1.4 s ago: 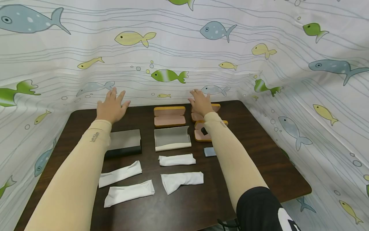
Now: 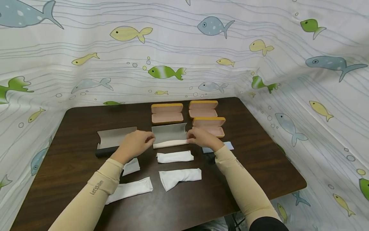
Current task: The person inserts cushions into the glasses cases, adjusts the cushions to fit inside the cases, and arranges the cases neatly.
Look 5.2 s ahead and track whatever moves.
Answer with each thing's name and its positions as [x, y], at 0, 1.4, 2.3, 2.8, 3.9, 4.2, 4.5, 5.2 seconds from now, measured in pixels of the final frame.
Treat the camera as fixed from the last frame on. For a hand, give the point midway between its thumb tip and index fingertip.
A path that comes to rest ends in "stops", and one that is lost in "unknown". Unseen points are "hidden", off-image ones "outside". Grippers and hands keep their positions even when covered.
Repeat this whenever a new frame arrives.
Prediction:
folded white cloth: [175, 157] [176, 158] [175, 155] [174, 153] [173, 146] [172, 144] [172, 142] [171, 139]
left hand: [151, 141] [157, 159] [158, 155] [158, 154] [157, 146] [156, 144] [156, 143] [155, 138]
right hand: [184, 142] [186, 156] [183, 152] [183, 150] [181, 143] [181, 141] [180, 139] [179, 135]

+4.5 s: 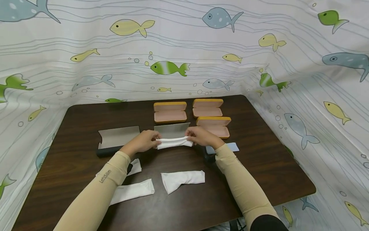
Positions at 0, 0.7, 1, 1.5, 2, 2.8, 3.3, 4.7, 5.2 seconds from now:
cream glasses case: [172, 132] [172, 132] [172, 132] [172, 132] [172, 132] [173, 139] [175, 140] [179, 143] [179, 143]
left hand: [157, 143] [157, 138] [157, 136] [155, 136] [153, 126] [155, 132] [156, 135] [156, 154] [158, 154]
right hand: [183, 139] [182, 135] [181, 134] [180, 134] [181, 124] [180, 129] [181, 134] [183, 148] [184, 147]

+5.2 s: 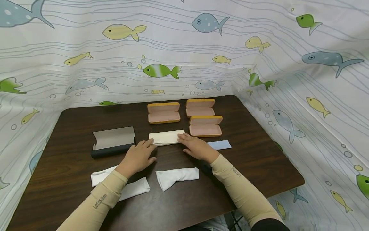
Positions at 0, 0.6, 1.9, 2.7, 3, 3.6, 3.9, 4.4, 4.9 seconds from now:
folded white cloth: [177, 176] [177, 176] [179, 171] [185, 158] [189, 152] [195, 143] [199, 137] [202, 132] [205, 130]
left hand: [152, 153] [159, 169] [160, 173] [168, 158] [171, 151] [180, 141] [184, 134] [188, 129] [190, 125]
right hand: [178, 146] [185, 167] [189, 171] [193, 158] [196, 152] [203, 142] [207, 136] [211, 131] [213, 128]

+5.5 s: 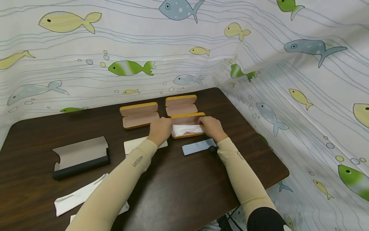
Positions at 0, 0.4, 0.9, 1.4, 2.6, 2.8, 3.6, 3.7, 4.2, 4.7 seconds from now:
left hand: [166, 128] [167, 120] [171, 121] [174, 127] [171, 133] [177, 138] [182, 149] [181, 148] [162, 144] [127, 150]
right hand: [196, 124] [200, 121] [198, 115] [200, 122] [200, 129] [201, 129] [205, 140] [204, 140] [191, 144] [152, 150]

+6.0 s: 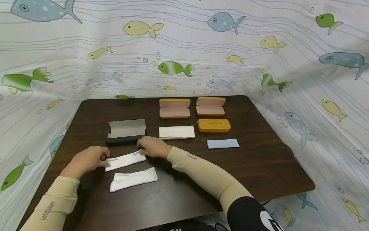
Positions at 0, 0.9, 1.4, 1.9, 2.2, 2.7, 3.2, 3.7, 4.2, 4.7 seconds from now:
folded white cloth: [125, 160] [125, 161] [126, 155] [126, 148] [126, 143] [125, 138] [125, 135] stops
left hand: [104, 164] [104, 163] [105, 156] [106, 149] [107, 145] [107, 138] stops
right hand: [134, 152] [137, 154] [138, 149] [138, 144] [137, 139] [136, 135] [136, 132] stops

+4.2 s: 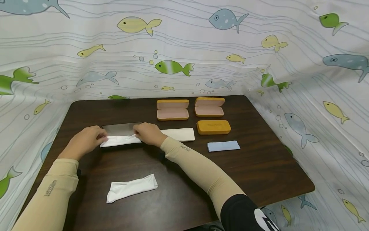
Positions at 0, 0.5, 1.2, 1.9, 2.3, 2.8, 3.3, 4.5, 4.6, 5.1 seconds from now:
folded white cloth: [132, 188] [132, 188] [132, 188] [132, 188] [132, 188] [132, 188] [132, 188] [134, 188] [133, 188] [137, 181]
black glasses case: [121, 134] [121, 134] [121, 134] [122, 137] [122, 138] [122, 140] [121, 144] stops
left hand: [102, 141] [103, 142] [103, 139] [102, 125] [104, 130] [102, 137] [101, 155] [113, 190] [114, 191] [118, 184]
right hand: [131, 136] [132, 135] [133, 132] [131, 123] [131, 128] [131, 133] [134, 145] [148, 182] [149, 183] [152, 176]

